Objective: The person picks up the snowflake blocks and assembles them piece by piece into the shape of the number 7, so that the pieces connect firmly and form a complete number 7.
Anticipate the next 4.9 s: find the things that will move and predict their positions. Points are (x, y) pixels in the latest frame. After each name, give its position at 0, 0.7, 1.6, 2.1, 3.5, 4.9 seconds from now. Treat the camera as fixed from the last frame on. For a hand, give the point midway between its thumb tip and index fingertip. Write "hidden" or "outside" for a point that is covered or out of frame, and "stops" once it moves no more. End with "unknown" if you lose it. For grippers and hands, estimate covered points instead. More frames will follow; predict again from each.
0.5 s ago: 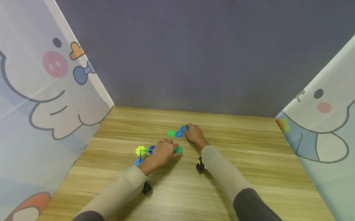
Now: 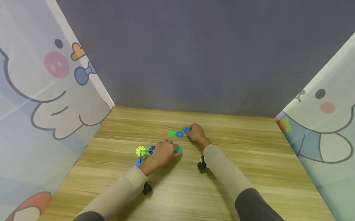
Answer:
blue snowflake block: (186, 130) (189, 133) (188, 146) (187, 147) (185, 148) (185, 149)
right hand: (188, 132) (189, 134) (188, 150) (187, 152) (185, 152) (179, 135)

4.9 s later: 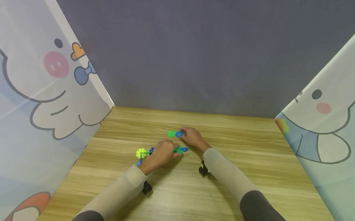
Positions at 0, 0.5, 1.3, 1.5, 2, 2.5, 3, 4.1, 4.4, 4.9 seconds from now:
light blue snowflake block: (180, 134) (180, 134) (184, 136) (186, 139) (192, 145) (193, 147) (192, 148) (190, 146) (189, 148) (186, 149)
right hand: (179, 135) (179, 135) (185, 140) (187, 143) (192, 146) (193, 149) (192, 149) (191, 147) (190, 147) (184, 140)

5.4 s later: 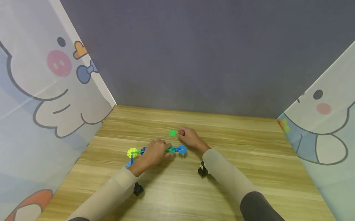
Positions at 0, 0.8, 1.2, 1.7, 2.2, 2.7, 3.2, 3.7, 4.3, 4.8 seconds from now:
multicolored snowflake block assembly: (144, 151) (144, 151) (145, 151) (147, 150) (148, 150) (151, 149) (153, 148) (154, 148) (158, 144) (162, 144)
blue snowflake block: (177, 149) (177, 150) (179, 150) (179, 150) (181, 149) (184, 148) (186, 149) (187, 149) (190, 148) (194, 146)
light blue snowflake block: (183, 150) (182, 150) (184, 150) (185, 150) (187, 149) (189, 149) (191, 149) (193, 150) (195, 148) (200, 147)
green snowflake block: (173, 133) (173, 133) (176, 133) (180, 133) (187, 137) (197, 144) (199, 147) (200, 149) (202, 149) (207, 146)
left hand: (171, 153) (171, 154) (173, 153) (173, 153) (175, 153) (178, 152) (180, 152) (182, 152) (184, 150) (184, 147)
right hand: (177, 135) (172, 133) (176, 135) (179, 135) (188, 141) (197, 148) (200, 152) (200, 154) (201, 154) (207, 152)

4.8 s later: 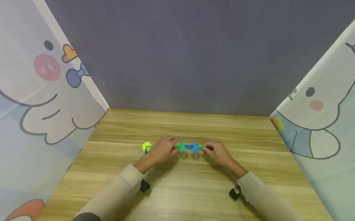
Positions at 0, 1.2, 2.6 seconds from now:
multicolored snowflake block assembly: (157, 146) (180, 139) (193, 152)
blue snowflake block: (189, 147) (194, 156) (192, 173)
light blue snowflake block: (195, 147) (199, 162) (191, 180)
green snowflake block: (202, 147) (205, 166) (192, 187)
left hand: (179, 148) (164, 130) (189, 134)
right hand: (202, 152) (203, 171) (189, 194)

